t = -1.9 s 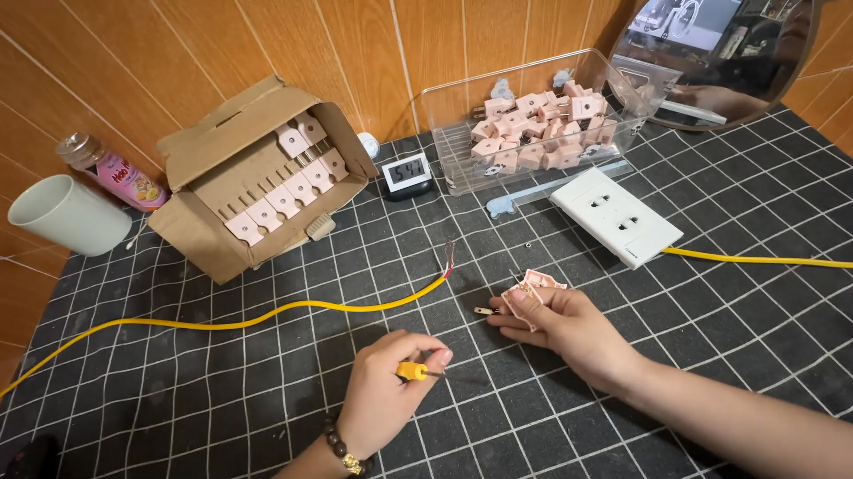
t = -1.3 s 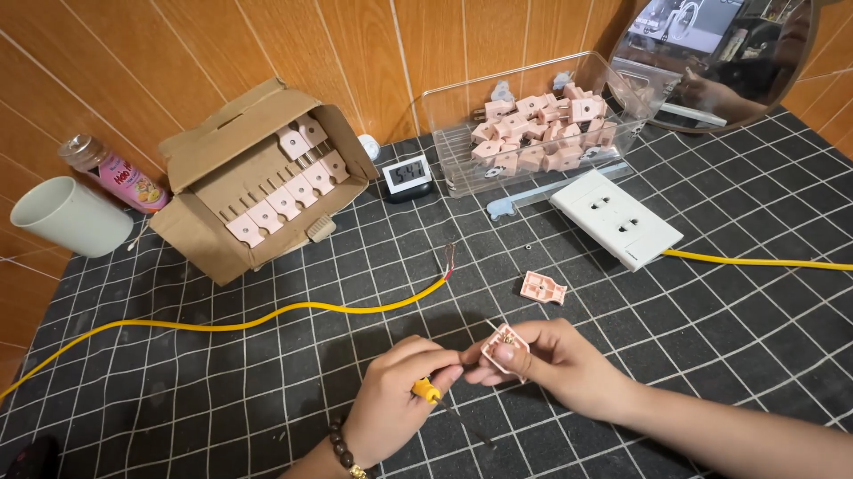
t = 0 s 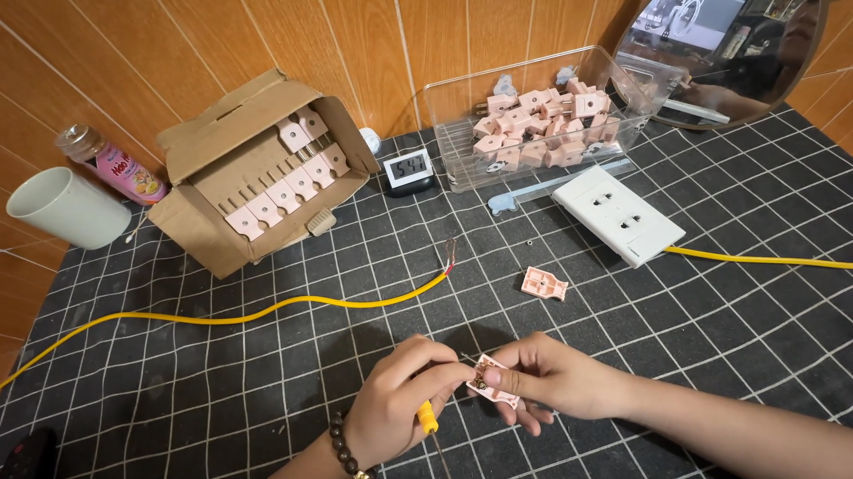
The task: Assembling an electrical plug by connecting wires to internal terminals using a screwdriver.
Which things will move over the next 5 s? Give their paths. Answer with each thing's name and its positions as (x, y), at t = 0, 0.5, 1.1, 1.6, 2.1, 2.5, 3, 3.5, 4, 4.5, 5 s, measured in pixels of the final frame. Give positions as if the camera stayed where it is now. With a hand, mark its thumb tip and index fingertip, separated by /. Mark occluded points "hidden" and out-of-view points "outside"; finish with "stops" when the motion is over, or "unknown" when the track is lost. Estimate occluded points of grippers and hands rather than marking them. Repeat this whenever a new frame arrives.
yellow and blue screwdriver: (429, 424) (406, 359) (437, 352) (437, 351) (437, 349) (435, 344) (436, 335) (439, 335) (422, 317) stops
pink plug body with prongs: (494, 381) (500, 339) (522, 292) (521, 292) (518, 296) (518, 297) (518, 294) (524, 294) (542, 267) (504, 339) (512, 316)
pink plug cover: (544, 283) (544, 283) (544, 283) (544, 283) (544, 283) (544, 283) (544, 283) (544, 283) (538, 289) (473, 339) (471, 354)
left hand: (446, 373)/(472, 371) (441, 359)/(422, 315) (444, 366)/(440, 331) (438, 355)/(436, 348) (444, 371)/(438, 332) (437, 368)/(425, 316) (435, 348)/(435, 326) (434, 350)/(439, 336) (410, 341)/(427, 330) (476, 403)/(486, 364) (468, 371)/(483, 353)
right hand: (482, 378)/(503, 411) (496, 348)/(492, 368) (511, 293)/(516, 327) (512, 299)/(517, 330) (511, 307)/(519, 336) (510, 308)/(520, 337) (511, 305)/(522, 336) (516, 304)/(519, 329) (537, 271)/(535, 283) (493, 348)/(483, 360) (503, 318)/(488, 329)

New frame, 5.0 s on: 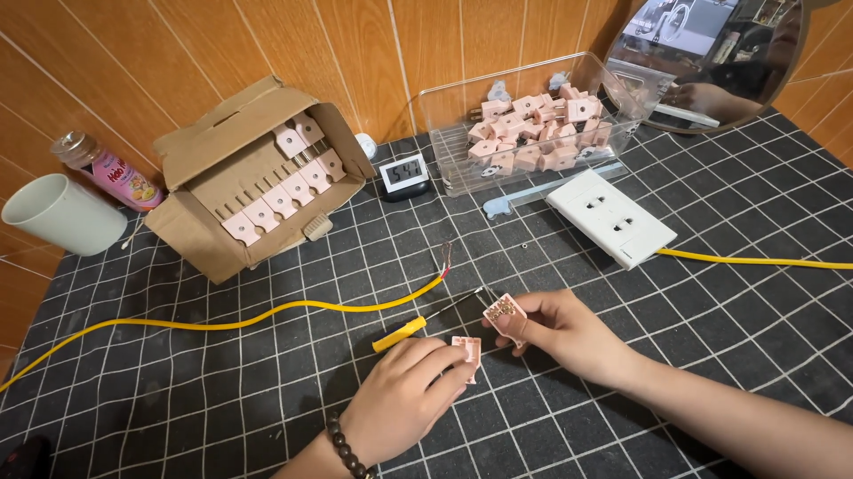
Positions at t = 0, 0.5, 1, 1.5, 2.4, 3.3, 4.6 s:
pink plug body with prongs: (507, 318) (495, 354) (494, 357) (493, 363) (493, 344) (480, 359) (472, 376)
pink plug cover: (467, 355) (466, 345) (467, 361) (466, 363) (470, 366) (473, 363) (472, 383)
left hand: (464, 372)/(479, 355) (460, 375)/(463, 354) (471, 389)/(463, 326) (473, 390)/(460, 330) (474, 393)/(465, 335) (480, 385)/(469, 336) (469, 380)/(453, 383)
right hand: (498, 320)/(484, 331) (491, 358)/(467, 360) (488, 365)/(466, 372) (485, 372)/(480, 393) (488, 344)/(466, 336) (491, 361)/(455, 341) (509, 312)/(507, 255)

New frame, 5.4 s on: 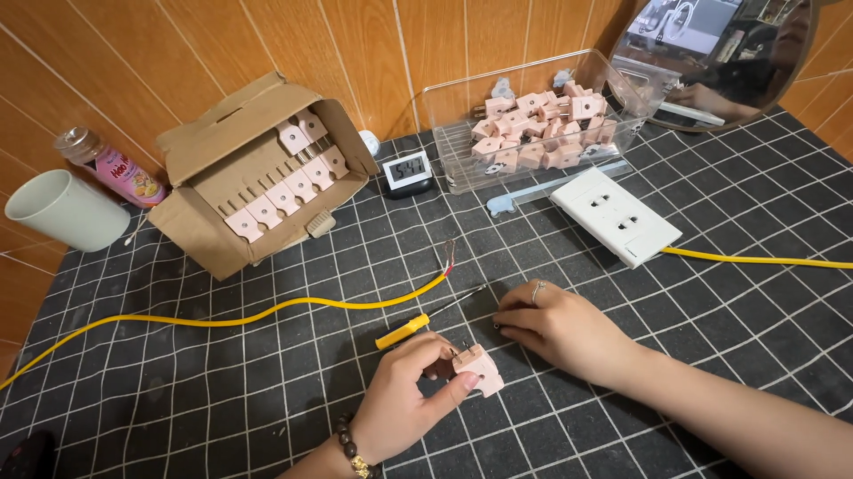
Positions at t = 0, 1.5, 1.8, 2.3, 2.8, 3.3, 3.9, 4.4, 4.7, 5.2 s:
yellow and blue screwdriver: (420, 322) (420, 322) (419, 323) (419, 307) (435, 347) (439, 351) (442, 340) stops
pink plug body with prongs: (477, 370) (475, 362) (496, 311) (518, 285) (514, 283) (514, 287) stops
pink plug cover: (477, 377) (475, 369) (495, 317) (518, 289) (514, 287) (512, 291) stops
tiny metal fastener: (497, 326) (482, 383) hidden hidden hidden hidden hidden hidden hidden hidden
left hand: (472, 373)/(457, 374) (475, 376)/(460, 372) (411, 343)/(424, 308) (420, 326)/(417, 304) (427, 359)/(431, 335) (431, 358)/(437, 342) (430, 352)/(454, 345) (430, 348)/(433, 331) (430, 351)/(429, 323) (441, 353)/(449, 346)
right hand: (505, 334)/(495, 321) (485, 391)/(467, 368) (500, 332)/(492, 316) (517, 296)/(512, 282) (515, 305)/(512, 289) (514, 309)/(514, 285) (511, 310)/(519, 294) stops

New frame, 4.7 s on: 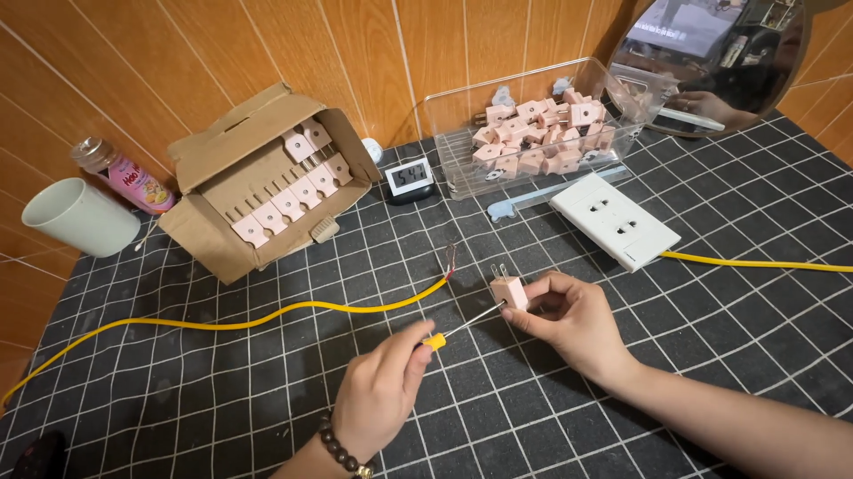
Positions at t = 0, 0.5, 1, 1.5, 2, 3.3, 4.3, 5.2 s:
yellow and blue screwdriver: (435, 342) (440, 342) (438, 345) (433, 342) (435, 345) (439, 347) (448, 357) (443, 358)
pink plug body with prongs: (510, 295) (511, 294) (509, 297) (511, 295) (510, 295) (522, 274) (523, 289) (510, 311)
pink plug cover: (505, 299) (506, 298) (503, 301) (504, 299) (504, 299) (522, 278) (519, 294) (504, 315)
left hand: (428, 353)/(427, 326) (438, 355)/(447, 348) (447, 363)/(438, 331) (433, 363)/(426, 322) (428, 361)/(430, 327) (440, 365)/(445, 336) (441, 363)/(458, 362) (451, 366)/(441, 352)
right hand: (507, 315)/(517, 305) (508, 314)/(518, 303) (506, 316)/(514, 307) (507, 316)/(516, 301) (507, 315)/(517, 304) (519, 299)/(517, 274) (517, 313)/(527, 294) (509, 332)/(513, 316)

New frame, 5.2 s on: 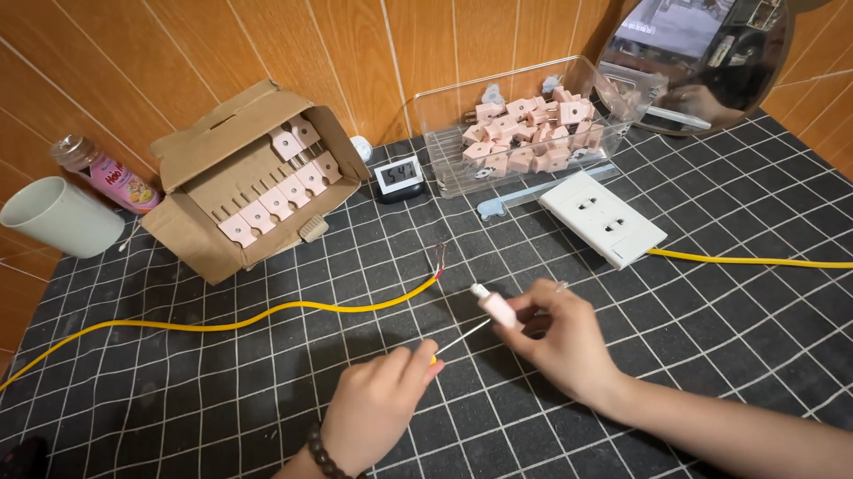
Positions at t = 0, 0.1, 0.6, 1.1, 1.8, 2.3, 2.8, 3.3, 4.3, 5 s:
yellow and blue screwdriver: (433, 358) (435, 361) (427, 333) (436, 356) (444, 366) (441, 362) (430, 350) (429, 360) stops
pink plug body with prongs: (500, 310) (497, 311) (511, 280) (514, 280) (509, 288) (508, 285) (501, 284) stops
pink plug cover: (494, 314) (493, 315) (510, 285) (512, 285) (505, 293) (504, 292) (496, 290) stops
left hand: (442, 366)/(432, 352) (443, 370)/(436, 351) (428, 355)/(428, 315) (429, 370)/(444, 348) (445, 383)/(442, 352) (432, 374)/(451, 345) (427, 356)/(453, 353) (418, 344)/(464, 368) (425, 349)/(459, 367) (428, 352)/(458, 364)
right hand: (499, 330)/(503, 314) (498, 329)/(501, 317) (502, 306)/(501, 278) (505, 307)/(506, 282) (503, 316)/(525, 300) (504, 312)/(512, 289) (504, 313)/(504, 283) (505, 318)/(509, 286) (503, 314)/(501, 284) (501, 318)/(504, 294)

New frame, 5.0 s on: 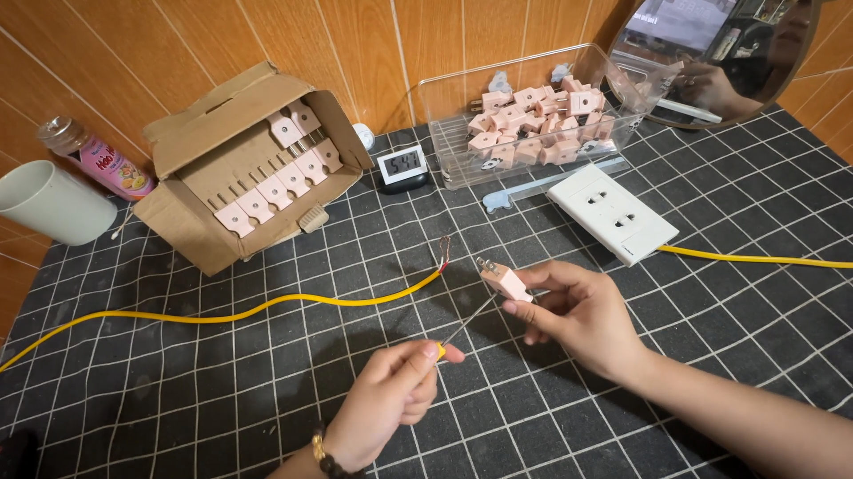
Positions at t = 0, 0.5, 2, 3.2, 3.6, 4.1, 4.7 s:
left hand: (433, 347)/(463, 359) (447, 364)/(437, 345) (426, 371)/(445, 348) (438, 364)/(436, 327) (439, 366)/(438, 332) (443, 373)/(443, 343) (437, 366)/(450, 350)
right hand: (509, 314)/(512, 289) (502, 320)/(504, 307) (516, 306)/(522, 292) (516, 307)/(522, 285) (518, 296)/(508, 274) (519, 291)/(505, 272) (516, 297)/(498, 268)

